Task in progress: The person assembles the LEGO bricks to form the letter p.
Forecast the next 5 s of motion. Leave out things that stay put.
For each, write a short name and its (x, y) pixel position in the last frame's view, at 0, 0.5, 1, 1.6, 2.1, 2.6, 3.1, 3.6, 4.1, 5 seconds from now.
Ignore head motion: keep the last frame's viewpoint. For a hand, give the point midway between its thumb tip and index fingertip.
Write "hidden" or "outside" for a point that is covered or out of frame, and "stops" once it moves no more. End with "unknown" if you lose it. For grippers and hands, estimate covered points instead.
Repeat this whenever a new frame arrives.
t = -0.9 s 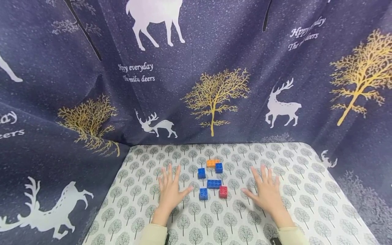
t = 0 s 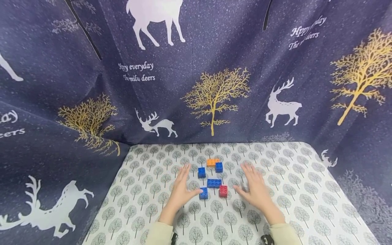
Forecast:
red square brick: (224, 191) (224, 191) (224, 191) (224, 191) (223, 191) (223, 191) (223, 191) (218, 192) (214, 195) (213, 195)
left hand: (195, 177) (198, 179) (200, 183) (202, 189) (202, 192) (202, 193) (202, 193) (202, 193) (202, 193) (202, 187)
right hand: (238, 176) (230, 178) (227, 183) (225, 187) (225, 190) (226, 191) (225, 191) (220, 192) (216, 195) (216, 196)

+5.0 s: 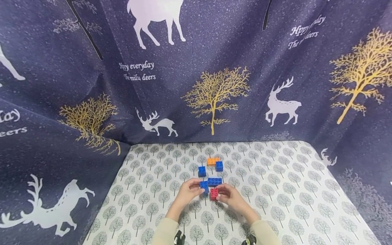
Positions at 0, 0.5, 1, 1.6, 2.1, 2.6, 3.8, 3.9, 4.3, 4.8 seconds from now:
blue square brick: (204, 186) (209, 187) (212, 188) stops
left hand: (202, 186) (208, 187) (210, 189) (212, 189) (211, 189) (210, 194) stops

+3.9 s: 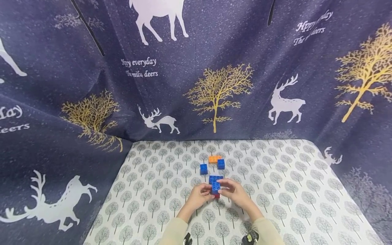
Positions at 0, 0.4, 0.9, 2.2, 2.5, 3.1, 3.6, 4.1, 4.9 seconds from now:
right hand: (217, 188) (217, 187) (217, 188) (223, 176) (221, 175) (218, 178) (218, 180) (219, 178) (223, 175)

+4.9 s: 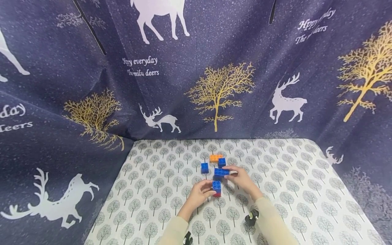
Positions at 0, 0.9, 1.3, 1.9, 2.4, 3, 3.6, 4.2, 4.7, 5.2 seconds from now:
long blue brick: (222, 173) (223, 174) (222, 177) (221, 181) stops
right hand: (223, 173) (225, 174) (225, 177) (224, 181) (224, 183) (222, 184) stops

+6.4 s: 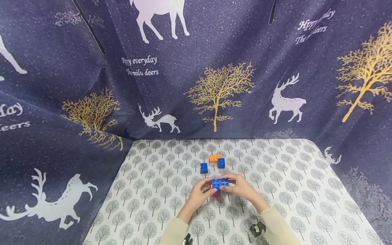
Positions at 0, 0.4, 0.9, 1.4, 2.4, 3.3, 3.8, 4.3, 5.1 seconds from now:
right hand: (219, 184) (220, 180) (221, 169) (215, 163) (206, 165) (205, 168) (205, 168) (206, 167) (211, 163)

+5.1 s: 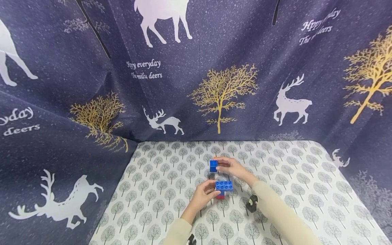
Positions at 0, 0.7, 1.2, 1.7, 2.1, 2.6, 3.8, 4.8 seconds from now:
blue square brick: (213, 166) (219, 169) (220, 174) (220, 180) stops
right hand: (215, 164) (221, 167) (222, 173) (223, 178) (223, 181) stops

